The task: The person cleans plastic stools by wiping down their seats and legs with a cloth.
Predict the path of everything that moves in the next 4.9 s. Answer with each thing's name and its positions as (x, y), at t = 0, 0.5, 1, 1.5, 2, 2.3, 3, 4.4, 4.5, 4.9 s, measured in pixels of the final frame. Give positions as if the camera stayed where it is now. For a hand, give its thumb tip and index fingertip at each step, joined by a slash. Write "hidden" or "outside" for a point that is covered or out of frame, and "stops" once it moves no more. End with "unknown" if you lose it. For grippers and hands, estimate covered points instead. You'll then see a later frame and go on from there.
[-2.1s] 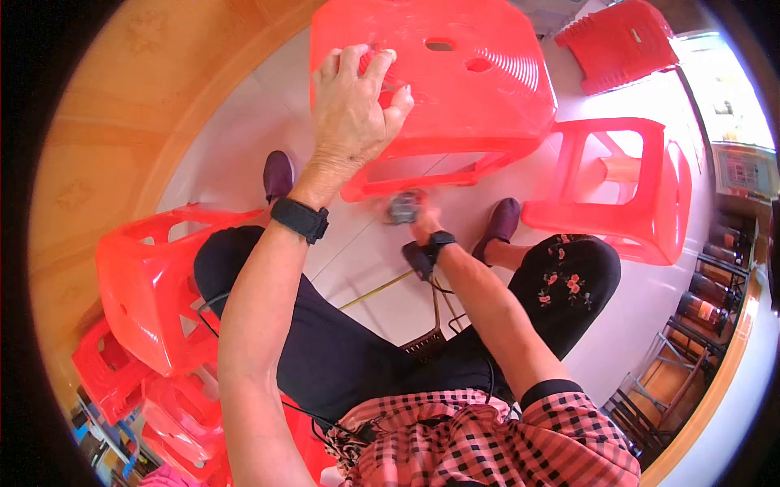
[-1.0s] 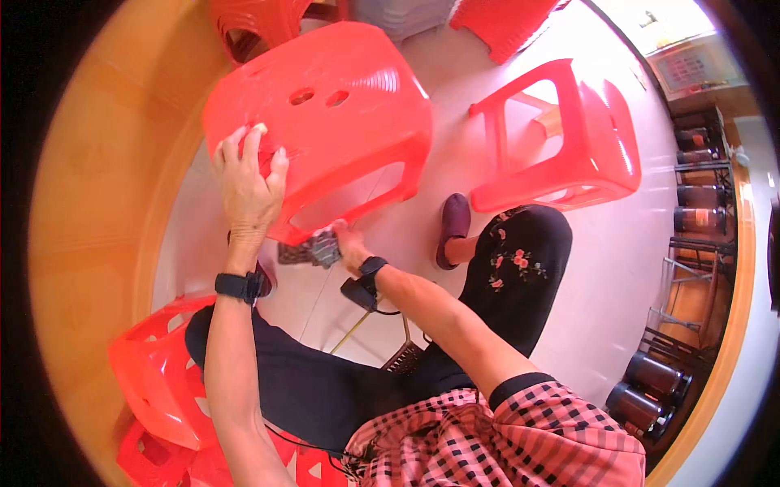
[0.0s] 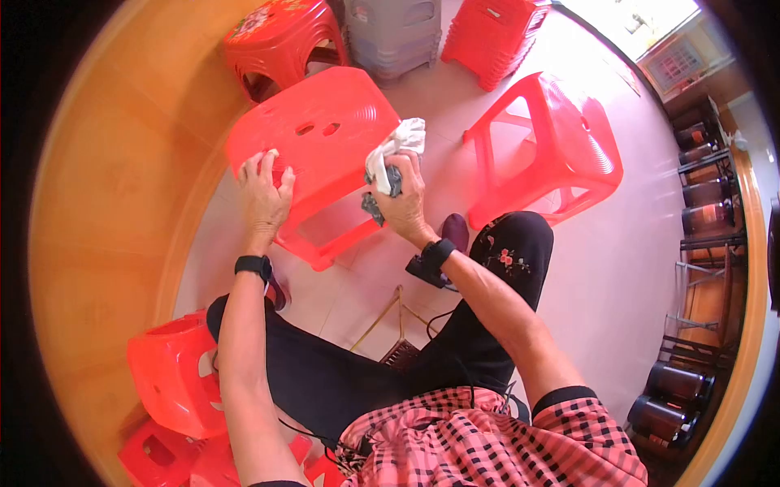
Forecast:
red plastic stool with oval holes in the seat: (319, 156) (308, 161) (305, 154) (315, 155) (323, 157) (328, 155) (317, 152) (270, 160) (262, 164) (230, 185)
bunched white and gray cleaning cloth: (390, 168) (390, 200) (303, 247) (425, 179) (421, 204) (405, 193) (376, 235) (387, 222) (389, 222) (395, 222)
left hand: (287, 169)/(272, 150) (282, 166)/(273, 150) (281, 167)/(274, 150) (281, 167)/(273, 149) (282, 170)/(274, 152) (284, 168)/(274, 150) (283, 168)/(272, 150) (321, 155)/(297, 121) (308, 163)/(287, 128) (277, 180)/(251, 147)
right hand: (375, 172)/(386, 158) (390, 177)/(391, 178) (294, 226)/(296, 217) (441, 151)/(439, 148) (422, 175)/(423, 179) (410, 169)/(412, 170) (366, 219)/(364, 219) (386, 198)/(380, 198) (387, 199)/(381, 198) (394, 199)/(387, 198)

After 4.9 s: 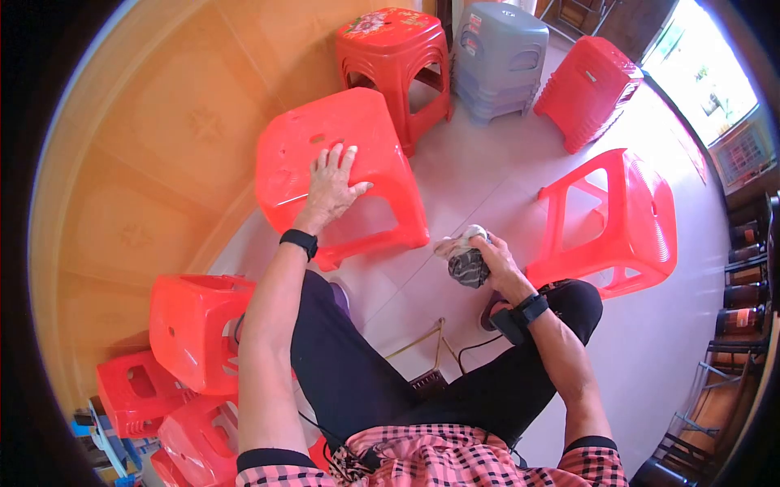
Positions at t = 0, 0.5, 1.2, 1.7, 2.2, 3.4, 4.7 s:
red plastic stool with oval holes in the seat: (335, 173) (294, 188) (270, 197) (256, 203) (268, 204) (258, 199) (258, 199)
red plastic stool with one round hole in the seat: (612, 222) (612, 222) (612, 222) (612, 222) (612, 222) (612, 222) (573, 191)
left hand: (367, 182)/(351, 144) (306, 189)/(281, 159) unknown
right hand: (472, 235)/(465, 232) (471, 241)/(465, 237) (473, 241)/(467, 239) (464, 242)/(459, 240) (455, 244)/(450, 243) (469, 242)/(468, 230) (466, 214)/(459, 208)

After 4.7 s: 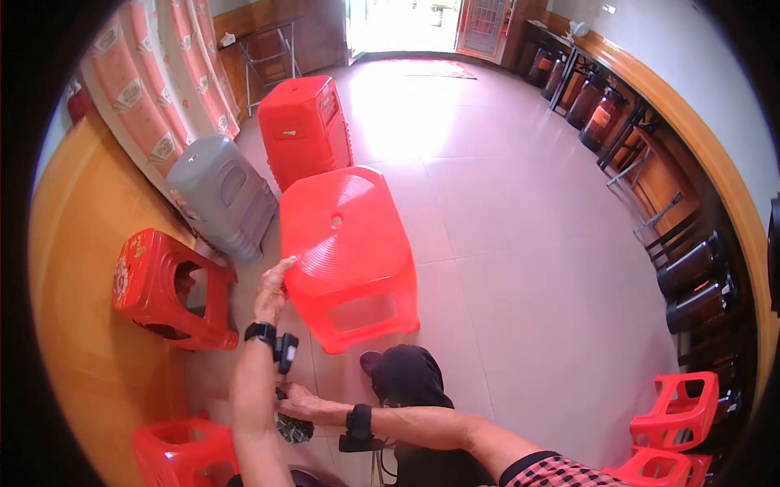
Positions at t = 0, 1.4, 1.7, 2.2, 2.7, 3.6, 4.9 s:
red plastic stool with one round hole in the seat: (347, 250) (256, 391) (252, 390) (255, 384) (256, 381) (253, 378) (264, 362)
bunched white and gray cleaning cloth: (292, 422) (289, 383) (268, 374) (261, 374) (240, 347) (217, 354) (183, 408)
left hand: (289, 256)/(294, 254) (238, 452)/(226, 447) (258, 417)/(229, 405) (261, 413)/(232, 403) (267, 415)/(236, 404) (257, 406)/(227, 398) (273, 415)/(255, 400)
right hand: (268, 398)/(267, 388) (287, 361)/(277, 357) (275, 406)/(268, 393) (267, 390)/(255, 375) (229, 372)/(227, 356) (229, 380)/(223, 365) (198, 430)/(188, 421)

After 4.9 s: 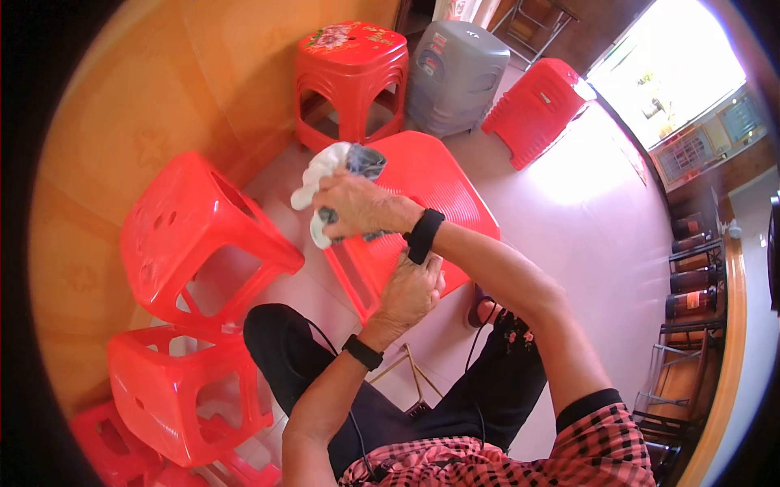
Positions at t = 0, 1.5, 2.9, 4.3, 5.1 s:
red plastic stool with one round hole in the seat: (408, 222) (414, 244) (414, 238) (416, 236) (435, 235)
bunched white and gray cleaning cloth: (338, 185) (403, 210) (360, 192) (422, 306) (465, 259)
left hand: (440, 272)/(439, 247) (354, 218)/(351, 219) (340, 232)/(351, 231) (343, 234)/(359, 232) (408, 227)/(397, 202)
right hand: (326, 217)/(322, 200) (401, 229)/(400, 213) (347, 202)/(337, 187) (419, 354)/(417, 348) (471, 284)/(473, 268)

